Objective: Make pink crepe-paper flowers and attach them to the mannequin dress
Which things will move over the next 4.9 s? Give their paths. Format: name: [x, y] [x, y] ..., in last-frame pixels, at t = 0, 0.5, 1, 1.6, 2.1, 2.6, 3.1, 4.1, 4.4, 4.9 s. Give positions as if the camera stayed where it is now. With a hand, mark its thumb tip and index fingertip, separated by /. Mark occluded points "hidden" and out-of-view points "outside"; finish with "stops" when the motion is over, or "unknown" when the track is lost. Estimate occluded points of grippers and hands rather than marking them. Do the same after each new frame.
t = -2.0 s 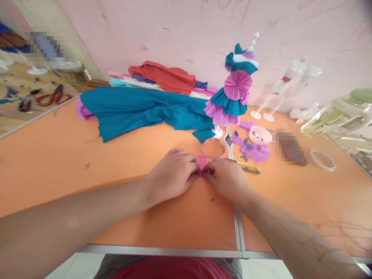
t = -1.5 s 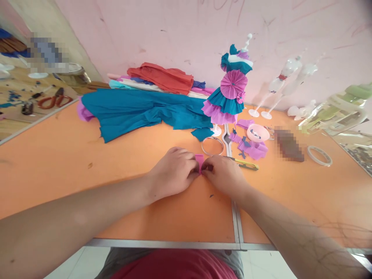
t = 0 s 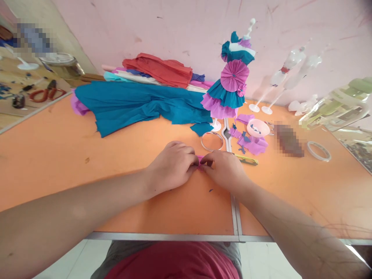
small pink crepe-paper piece: [200, 160] [200, 162] [199, 164] [199, 165] [199, 167] [199, 166] [198, 162] [198, 154] stops
left hand: [195, 163]/[197, 166] [195, 163]/[196, 166] [196, 163]/[197, 165] [196, 163]/[196, 165] [196, 164]/[196, 167] [197, 166]/[196, 167] [197, 163]/[198, 162] [195, 155]/[193, 158] stops
right hand: [205, 165]/[202, 167] [205, 164]/[202, 167] [205, 164]/[202, 166] [204, 164]/[203, 167] [204, 166]/[202, 169] [204, 165]/[203, 169] [205, 163]/[205, 167] [248, 142]/[247, 146] [248, 150]/[247, 150] [250, 145]/[250, 147]

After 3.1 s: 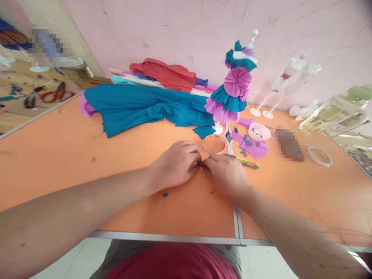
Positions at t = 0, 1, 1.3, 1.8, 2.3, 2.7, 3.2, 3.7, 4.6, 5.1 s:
small pink crepe-paper piece: [201, 164] [201, 156] [202, 155] [202, 156] [203, 154] [203, 150] [206, 151] [207, 151] [208, 156] [206, 153]
left hand: [200, 164]/[200, 164] [198, 157]/[196, 160] [201, 157]/[196, 160] [201, 157]/[197, 160] [202, 158]/[197, 159] [203, 153]/[200, 154] [205, 154]/[204, 157] [204, 154]/[204, 156] [204, 158]/[207, 159] [204, 154]/[205, 155]
right hand: [207, 165]/[207, 169] [250, 146]/[249, 149] [249, 153]/[248, 153] [251, 149]/[251, 150] unknown

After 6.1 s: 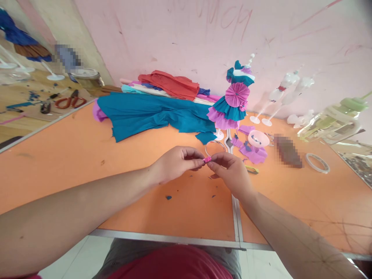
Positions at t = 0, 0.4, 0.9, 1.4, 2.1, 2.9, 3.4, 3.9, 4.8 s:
right hand: [207, 163]/[208, 162] [204, 168]/[201, 164] [205, 166]/[205, 164] [209, 160]/[207, 160] [211, 161]/[210, 158] [207, 166]/[208, 165] [206, 169]/[208, 167] [205, 167]/[207, 167] [213, 159]/[211, 162]

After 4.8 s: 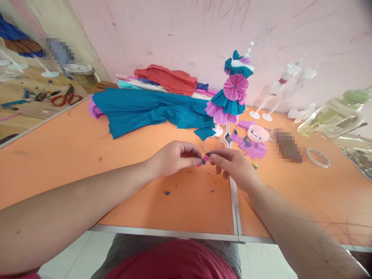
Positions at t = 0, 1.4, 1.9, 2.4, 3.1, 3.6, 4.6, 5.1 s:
small pink crepe-paper piece: [205, 159] [210, 167] [209, 166] [207, 159] [209, 161] [210, 164] [209, 177] [205, 164]
yellow thread snips: [254, 165] [254, 165] [240, 161] [222, 146] stops
left hand: [204, 162]/[202, 161] [210, 171]/[207, 171] [209, 168]/[209, 167] [205, 159]/[206, 158] [208, 160]/[208, 160] [209, 164]/[210, 164] [209, 177]/[208, 176] [206, 165]/[204, 163]
right hand: [211, 153]/[209, 157] [254, 166]/[253, 169] [255, 169]/[256, 172] [248, 144]/[246, 146] [217, 161]/[210, 163] [212, 165]/[212, 167] [210, 175]/[212, 173] [240, 147]/[239, 147]

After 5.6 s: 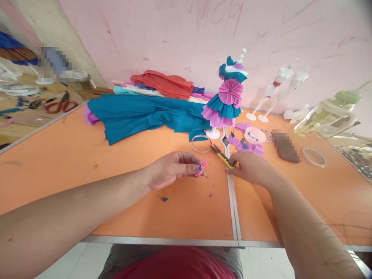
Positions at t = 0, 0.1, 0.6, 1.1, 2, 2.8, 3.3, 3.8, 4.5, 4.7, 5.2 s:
small pink crepe-paper piece: [201, 168] [202, 169] [205, 204] [204, 203] [208, 170] [208, 171] [206, 173] [201, 165] [205, 168] [206, 166] [204, 164]
yellow thread snips: [224, 158] [226, 158] [213, 176] [211, 176] [209, 164] stops
left hand: [202, 168]/[201, 167] [204, 171]/[202, 171] [202, 203]/[203, 203] [202, 201]/[202, 202] [209, 169]/[214, 170] [207, 172]/[209, 172] [208, 172]/[210, 172] [205, 166]/[204, 166] [206, 167]/[204, 171] [206, 166]/[206, 169] [207, 167]/[204, 167]
right hand: [231, 169]/[234, 167] [237, 166]/[239, 167] [224, 165]/[221, 168] [225, 171]/[222, 174] [224, 175]/[216, 178] [215, 173]/[205, 176] [218, 181]/[205, 183] [218, 175]/[208, 170] [205, 169]/[206, 168] [206, 167]/[207, 167] [211, 166]/[211, 164]

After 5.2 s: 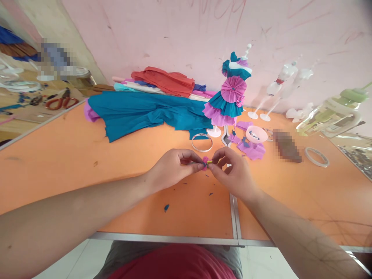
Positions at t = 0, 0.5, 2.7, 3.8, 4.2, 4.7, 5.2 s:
small pink crepe-paper piece: [205, 163] [205, 164] [201, 160] [206, 170] [200, 170] [202, 171] [199, 175]
yellow thread snips: [209, 162] hidden hidden [242, 160] stops
left hand: [208, 166]/[204, 165] [208, 165]/[206, 165] [200, 164]/[195, 166] [200, 169]/[199, 172] [196, 169]/[195, 173] stops

